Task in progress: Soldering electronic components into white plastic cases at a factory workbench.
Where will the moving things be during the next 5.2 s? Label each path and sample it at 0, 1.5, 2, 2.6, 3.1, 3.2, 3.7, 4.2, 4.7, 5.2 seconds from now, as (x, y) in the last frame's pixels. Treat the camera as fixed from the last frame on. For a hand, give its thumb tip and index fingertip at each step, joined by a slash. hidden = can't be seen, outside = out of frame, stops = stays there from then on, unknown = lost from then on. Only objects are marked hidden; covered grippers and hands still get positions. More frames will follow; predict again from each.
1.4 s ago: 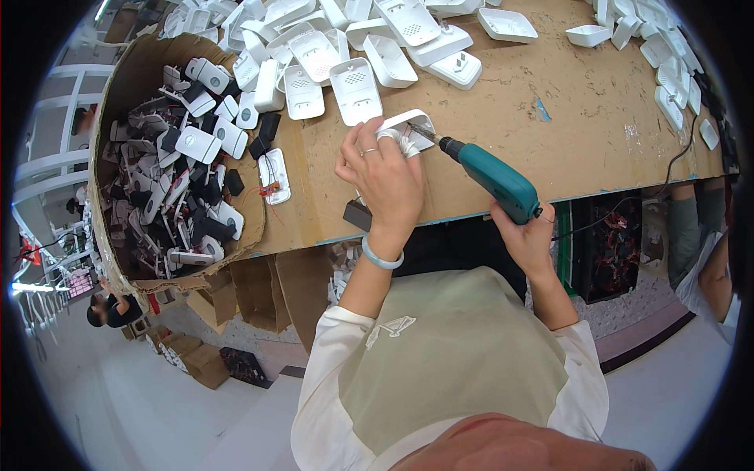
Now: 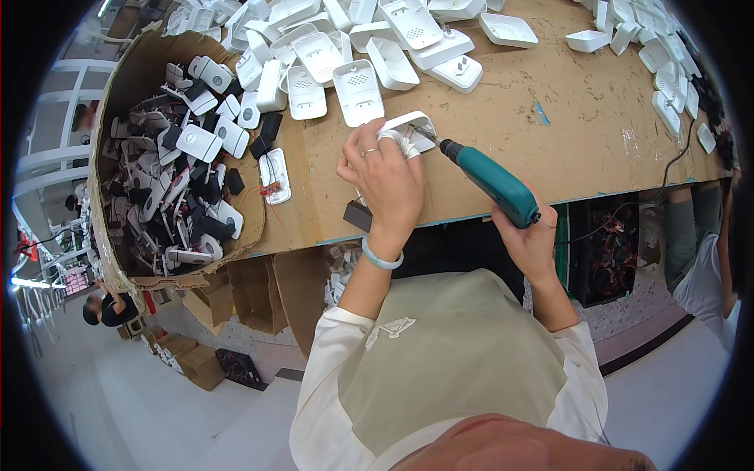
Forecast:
teal soldering gun: (495, 183) (531, 194) (540, 202) (582, 181) (576, 190) (576, 188) (594, 187) (576, 185) (565, 194) (519, 220)
white plastic case: (409, 133) (410, 134) (405, 130) (318, 281) hidden hidden hidden hidden hidden hidden
white wired cover with black module: (368, 195) (368, 195) (368, 195) (337, 301) hidden hidden hidden hidden hidden hidden
white plastic case: (358, 92) (358, 92) (358, 92) (358, 92) (358, 92) (358, 92) (416, 150) stops
white wired cover with black module: (273, 177) (273, 177) (273, 177) (273, 177) (273, 177) (273, 177) (273, 177) (303, 178) (331, 175) (354, 206)
left hand: (408, 154)/(393, 142) (404, 154)/(394, 143) (409, 156)/(395, 147) (318, 280)/(326, 264) (372, 263)/(369, 258) (366, 177)/(353, 167) (393, 167)/(381, 138) (311, 206)/(298, 193) (357, 199)/(340, 167) (380, 204)/(382, 185)
right hand: (498, 206)/(502, 186) (513, 214)/(520, 206) (520, 219)/(525, 212) (557, 204)/(570, 185) (542, 211)/(555, 195) (543, 209)/(557, 193) (560, 206)/(578, 186) (542, 205)/(559, 184) (534, 215)/(550, 199) (505, 235)/(513, 224)

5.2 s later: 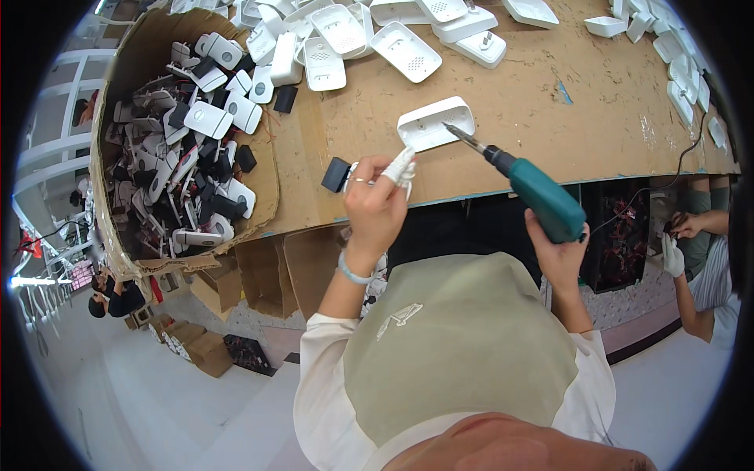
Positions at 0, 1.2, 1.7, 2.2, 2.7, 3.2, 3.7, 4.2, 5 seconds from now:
teal soldering gun: (543, 197) (504, 189) (512, 190) (544, 198) (551, 199) (531, 187) (510, 176) stops
left hand: (402, 178)/(405, 158) (415, 151)/(412, 144) (416, 152)/(412, 147) (420, 156)/(406, 143) (412, 191)/(419, 172) (412, 144)/(409, 132) (412, 141)/(408, 133) (410, 142)/(409, 139) (410, 143)/(410, 144)
right hand: (530, 212)/(538, 201) (507, 211)/(515, 191) (512, 212)/(516, 192) (530, 215)/(534, 204) (532, 215)/(539, 206) (521, 204)/(527, 191) (512, 197)/(517, 176) (512, 198)/(516, 178) (518, 192)/(518, 171)

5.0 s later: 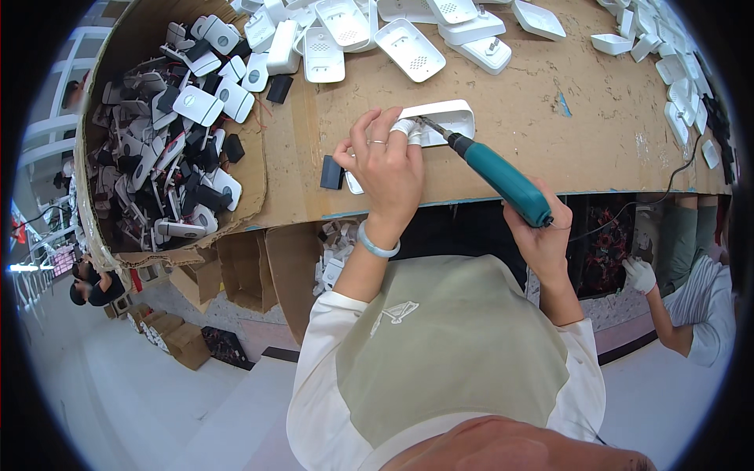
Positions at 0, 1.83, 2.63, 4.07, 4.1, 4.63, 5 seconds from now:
teal soldering gun: (505, 181) (574, 193) (576, 177) (600, 164) (602, 167) (608, 182) (594, 192)
white plastic case: (437, 124) (428, 157) hidden hidden hidden hidden hidden
white wired cover with black module: (359, 180) (349, 198) hidden hidden hidden hidden hidden
white wired cover with black module: (198, 105) (198, 105) (198, 105) (195, 125) (210, 111) (309, 128) (288, 136)
white wired cover with black module: (234, 100) (234, 100) (234, 100) (254, 117) (276, 109) (302, 92) (295, 90)
left hand: (405, 143)/(405, 143) (398, 178)/(394, 170) (355, 274)/(348, 270) (217, 127)/(202, 134) (231, 121)/(218, 127) (300, 102)/(271, 104) (299, 92)/(301, 84)
right hand: (511, 200)/(513, 179) (547, 210)/(558, 195) (550, 197)/(560, 184) (572, 181)/(585, 163) (572, 183)/(586, 164) (576, 197)/(591, 180) (558, 205)/(574, 191)

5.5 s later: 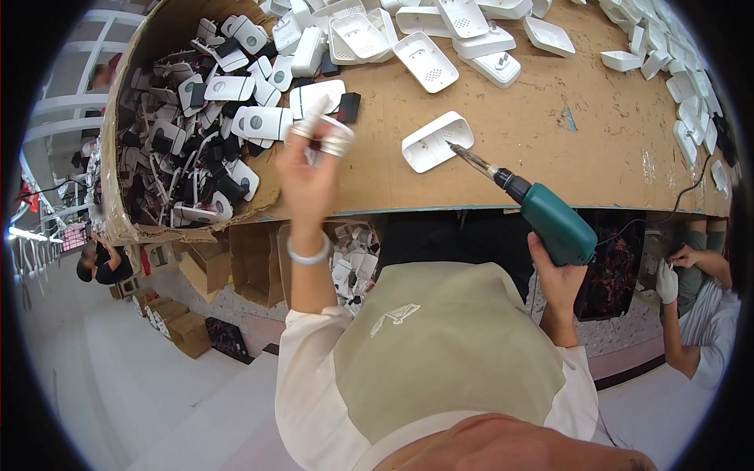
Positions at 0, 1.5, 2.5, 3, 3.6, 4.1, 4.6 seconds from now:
teal soldering gun: (556, 221) (508, 204) (505, 202) (513, 203) (505, 201) (528, 206) (512, 202)
white wired cover with black module: (316, 130) (357, 167) stops
left hand: (339, 131)/(331, 106) (419, 172)/(408, 165) stops
right hand: (533, 235)/(541, 224) (509, 223)/(509, 204) (507, 224)/(511, 205) (514, 224)/(515, 203) (509, 223)/(512, 201) (520, 223)/(524, 209) (509, 221)/(513, 206)

